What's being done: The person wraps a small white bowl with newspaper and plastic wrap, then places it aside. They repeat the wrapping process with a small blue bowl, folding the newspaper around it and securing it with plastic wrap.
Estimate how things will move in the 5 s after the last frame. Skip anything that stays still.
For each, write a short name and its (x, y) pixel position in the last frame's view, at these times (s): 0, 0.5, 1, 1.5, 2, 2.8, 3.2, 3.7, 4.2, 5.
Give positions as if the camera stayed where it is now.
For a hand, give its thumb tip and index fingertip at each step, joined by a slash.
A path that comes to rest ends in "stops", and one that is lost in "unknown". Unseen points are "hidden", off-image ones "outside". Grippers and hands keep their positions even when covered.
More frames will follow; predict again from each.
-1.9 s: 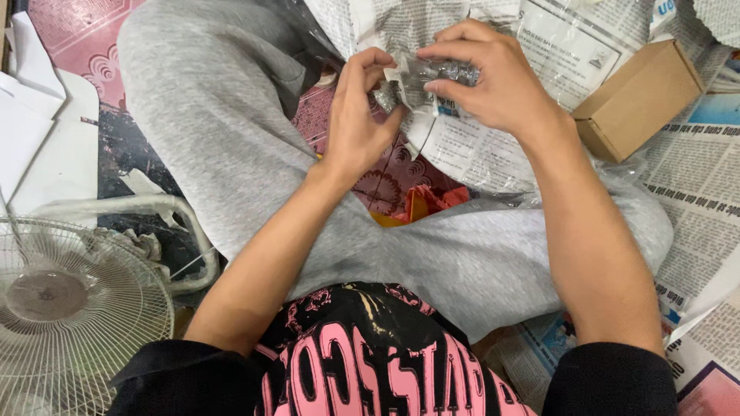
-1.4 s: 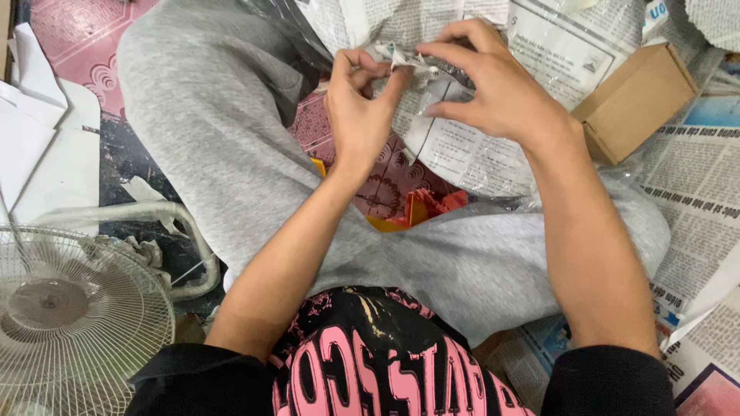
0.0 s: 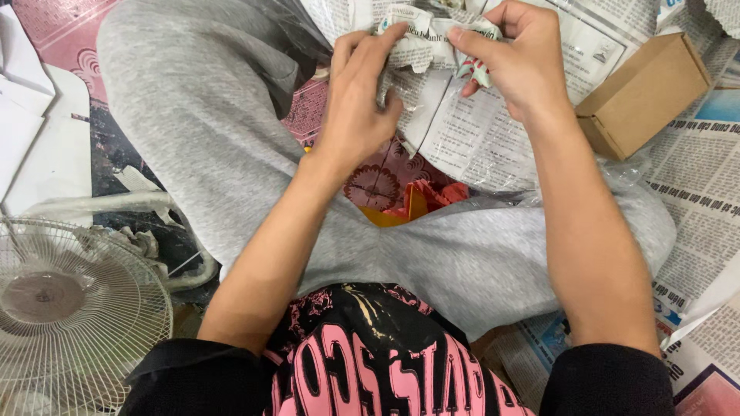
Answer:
small newspaper-wrapped bundle: (434, 42) (438, 44) (434, 36) (429, 27) (419, 3) (418, 23) (427, 25) (459, 27) (497, 24) outside
left hand: (395, 95)/(400, 27) (402, 58)/(405, 28) (417, 44)/(415, 17) (417, 29)/(406, 14) (417, 57)/(407, 11) (405, 19)/(420, 20) (408, 26)/(422, 17) (439, 25)/(445, 7) (468, 34)/outside outside
right hand: (454, 32)/(464, 35) (477, 60)/(467, 30) (457, 36)/(463, 23) (456, 32)/(463, 19) (434, 56)/(448, 20) (439, 69)/(450, 33) (437, 79)/(466, 29) (450, 77)/(474, 18) (504, 52)/(499, 10) outside

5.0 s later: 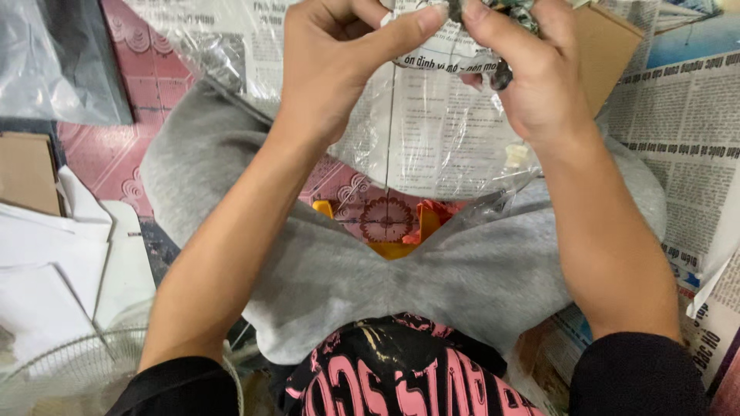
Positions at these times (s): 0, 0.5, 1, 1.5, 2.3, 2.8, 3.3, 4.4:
small newspaper-wrapped bundle: (457, 32) (450, 6) (457, 15) (452, 15) (446, 43) (466, 25) (468, 27) (448, 50)
left hand: (425, 23)/(396, 44) outside (455, 9)/outside (463, 52)/(465, 4) (430, 44)/(448, 29) (429, 22)/(452, 24) (442, 23)/(460, 13) (468, 44)/(461, 19)
right hand: (479, 16)/(478, 9) (471, 3)/outside outside (489, 5)/outside (431, 112)/(446, 12) (441, 64)/(463, 6) (461, 40)/(484, 9) outside/(490, 22)

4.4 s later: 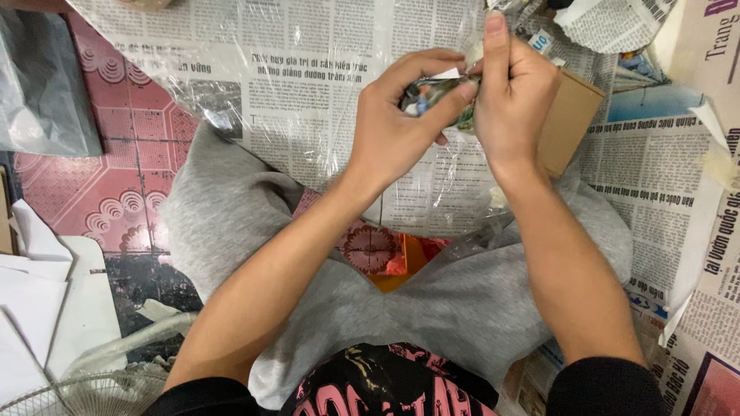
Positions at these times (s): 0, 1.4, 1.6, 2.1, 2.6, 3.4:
small newspaper-wrapped bundle: (445, 98) (353, 71) (356, 73) (352, 74) (371, 76) (375, 75)
left hand: (467, 98)/(458, 74) (361, 7)/(355, 72) (376, 10)/(371, 75) (374, 17)/(365, 77) (403, 24)/(397, 72) (413, 26)/(400, 75)
right hand: (492, 27)/(480, 74) (389, 128)/(394, 107) (396, 128)/(400, 116) (391, 127)/(390, 110) (396, 131)/(401, 122) (398, 130)/(403, 123)

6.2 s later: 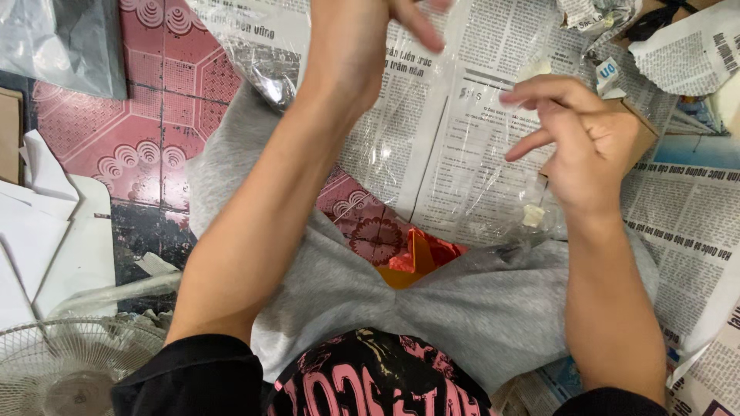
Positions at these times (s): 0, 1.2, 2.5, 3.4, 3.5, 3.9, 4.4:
bowl-shaped crumpled newspaper bundle: hidden hidden outside (468, 111) stops
left hand: outside (462, 85)/(455, 52) outside (420, 146)/(426, 128) (432, 161)/(433, 133) (447, 160)/(449, 143) (457, 168)/(450, 143)
right hand: (556, 112)/(523, 123) (488, 114)/(485, 97) (465, 113)/(475, 78) (506, 149)/(483, 131) (506, 144)/(478, 113) (505, 155)/(474, 114) (512, 143)/(493, 109)

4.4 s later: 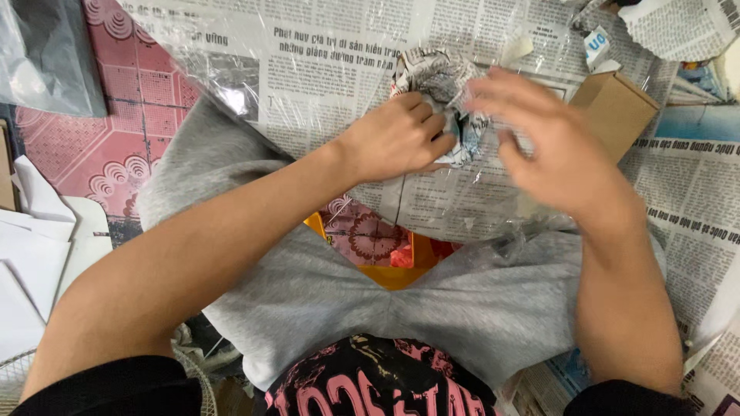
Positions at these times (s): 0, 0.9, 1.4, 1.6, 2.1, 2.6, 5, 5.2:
left hand: (440, 166)/(430, 140) (448, 153)/(446, 135) unknown
right hand: (491, 136)/(467, 102) (450, 88)/(471, 55) (434, 88)/(439, 55) (416, 103)/(417, 73) (438, 122)/(443, 84) (441, 95)/(455, 50) (503, 10)/outside (538, 21)/outside

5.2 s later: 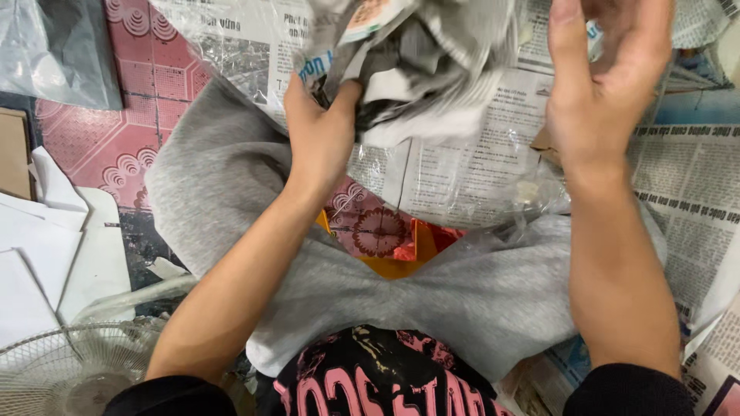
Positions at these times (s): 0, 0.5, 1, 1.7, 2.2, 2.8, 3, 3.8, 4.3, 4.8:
creased newspaper sheet with blue headline: (410, 64) (431, 123) (435, 125) (438, 121) (425, 119) (415, 115) (413, 112) (417, 97) (407, 117) (417, 119)
left hand: (350, 81)/(341, 56) (382, 89)/(371, 59) (401, 95)/(401, 80) (383, 87)/(356, 31) (385, 65)/(340, 15) (350, 32)/outside (449, 108)/(450, 62) (482, 168)/(450, 152) (452, 137)/(425, 63) (482, 127)/(451, 62)
right hand: (554, 23)/outside (476, 116)/(499, 31) (432, 156)/(466, 76) (509, 80)/(518, 48) (495, 68)/(527, 27) (520, 74)/(543, 29) (528, 52)/(542, 24) (538, 11)/outside (484, 79)/(521, 18) (527, 77)/(528, 72)

